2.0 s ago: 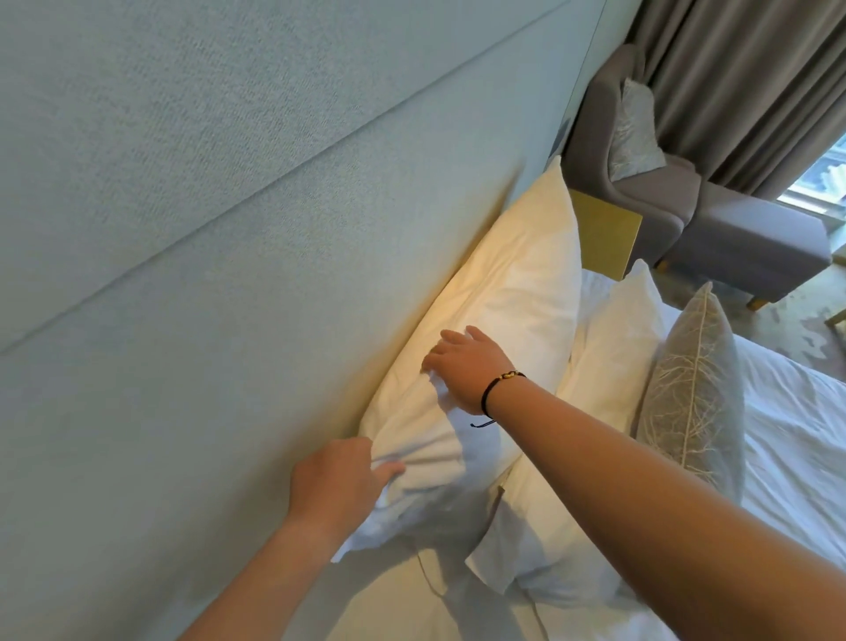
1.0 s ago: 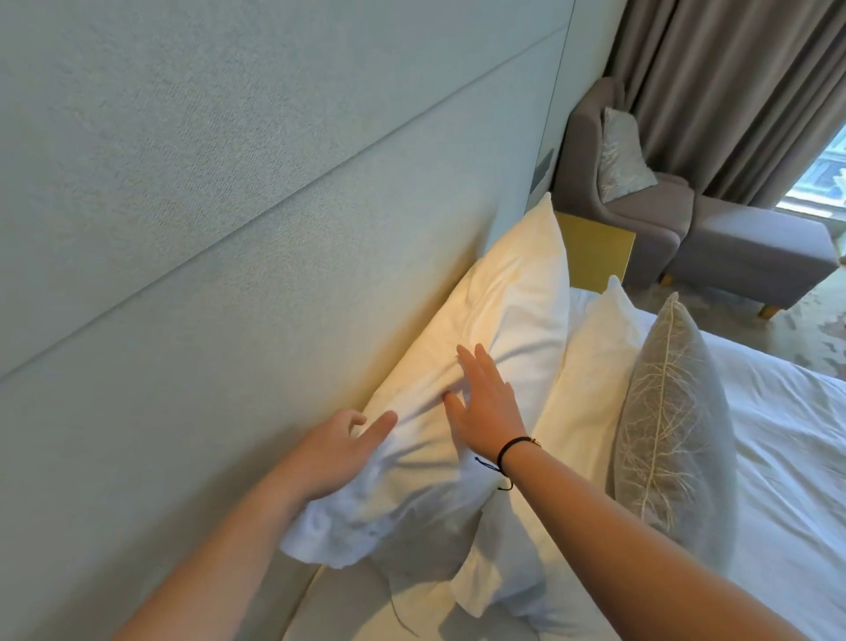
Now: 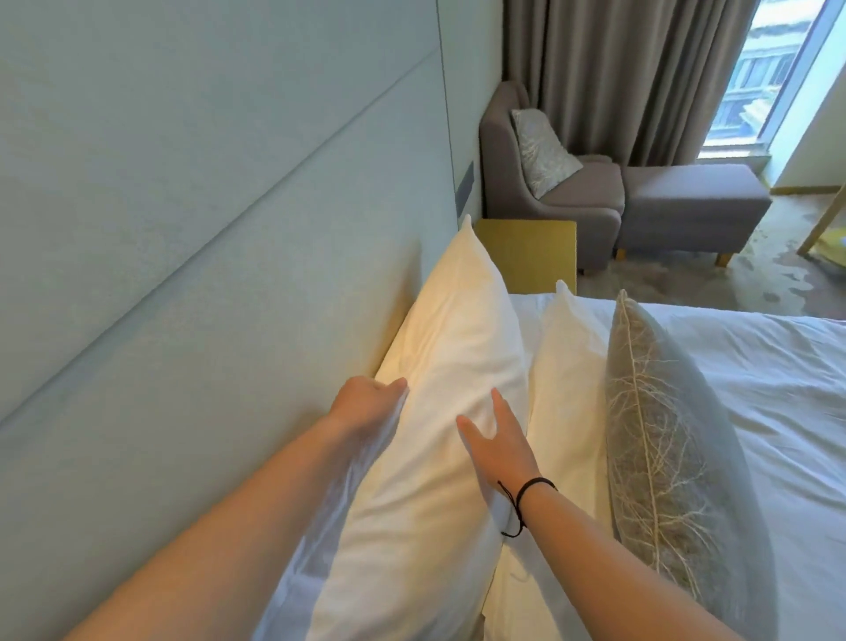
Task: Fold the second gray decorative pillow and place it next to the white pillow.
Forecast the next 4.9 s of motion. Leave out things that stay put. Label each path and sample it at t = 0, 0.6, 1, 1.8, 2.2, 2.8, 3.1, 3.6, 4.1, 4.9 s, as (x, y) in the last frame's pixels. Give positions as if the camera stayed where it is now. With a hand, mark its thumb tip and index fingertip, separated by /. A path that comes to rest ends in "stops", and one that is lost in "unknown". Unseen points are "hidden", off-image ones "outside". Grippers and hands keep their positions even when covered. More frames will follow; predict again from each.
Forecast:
large white pillow: (430, 449) (416, 410) (422, 426) (423, 445) (411, 467) (397, 500) (408, 459) stops
smaller white pillow: (566, 449) (566, 449) (566, 449) (566, 449) (566, 449) (566, 449) (566, 449) (556, 493) (547, 495) (551, 510)
left hand: (403, 385)/(386, 411) (391, 283)/(404, 278) (406, 311)/(403, 307) outside outside outside (506, 615)/(499, 575) (543, 541)/(510, 513) (540, 483)/(526, 494) (524, 574)/(509, 601)
right hand: (461, 413)/(495, 387) (449, 389)/(476, 371) (456, 419)/(485, 400) (387, 491)/(441, 450) (364, 526)/(421, 471) (436, 572)/(476, 504) (519, 636)/(560, 579) (537, 628)/(577, 571) (538, 603)/(603, 556) outside/(566, 570)

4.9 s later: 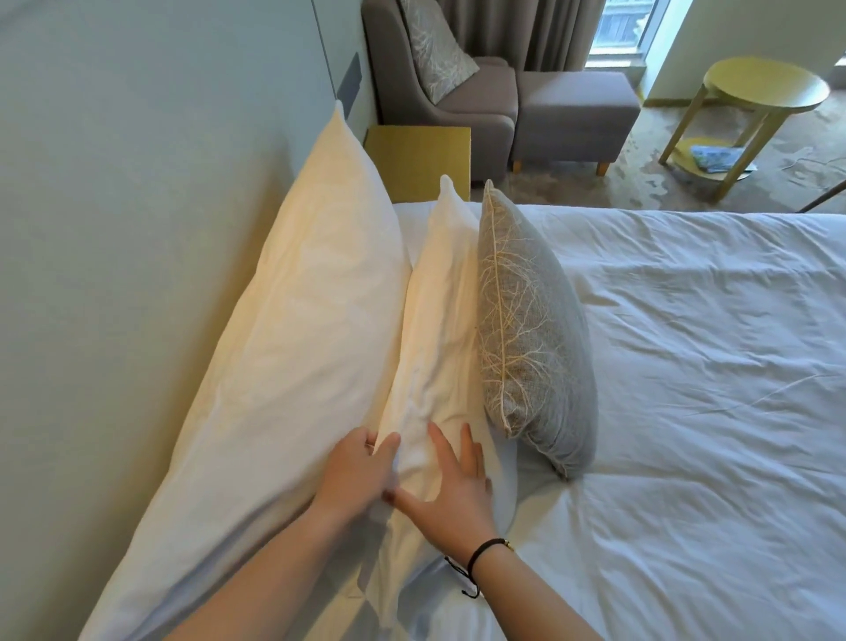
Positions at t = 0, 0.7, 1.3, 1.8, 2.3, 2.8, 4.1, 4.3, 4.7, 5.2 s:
smaller white pillow: (439, 390) (437, 387) (437, 371) (441, 333) (434, 328) (437, 329) (420, 325) (420, 325) (420, 325) (409, 334)
gray branch-patterned decorative pillow: (533, 330) (533, 330) (533, 330) (533, 330) (533, 330) (533, 330) (525, 365) (517, 370) (481, 337) (485, 341)
left hand: (395, 431)/(384, 454) (343, 534)/(329, 552) (417, 276)/(421, 271) (445, 200)/(432, 206) (397, 172)/(398, 153) (438, 236)/(414, 211) (511, 326)/(483, 342) (497, 331)/(469, 347) (464, 287)/(442, 312) (436, 342)/(429, 347)
right hand: (383, 489)/(433, 422) (381, 475)/(382, 442) (424, 338)/(437, 317) (413, 340)/(421, 303) (407, 346)/(411, 309) (403, 373)/(406, 351) (549, 343)/(571, 332) (546, 347)/(567, 338) (496, 317)/(505, 313) (524, 324)/(529, 329)

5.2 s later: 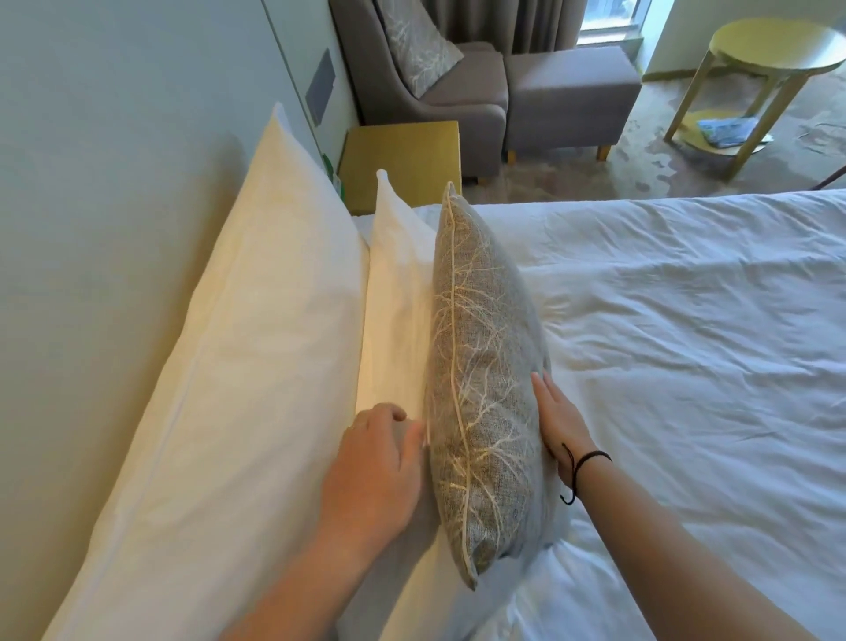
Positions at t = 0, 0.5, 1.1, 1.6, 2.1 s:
smaller white pillow: (394, 383) (403, 440) (391, 451) (398, 469) (401, 484)
gray branch-patterned decorative pillow: (486, 383) (500, 385) (496, 425) (487, 516) (497, 605)
left hand: (419, 417)/(413, 417) (341, 617)/(344, 606) outside outside outside
right hand: (533, 368)/(539, 367) (487, 414)/(521, 371) (459, 467)/(503, 393) (465, 589)/(529, 491) outside

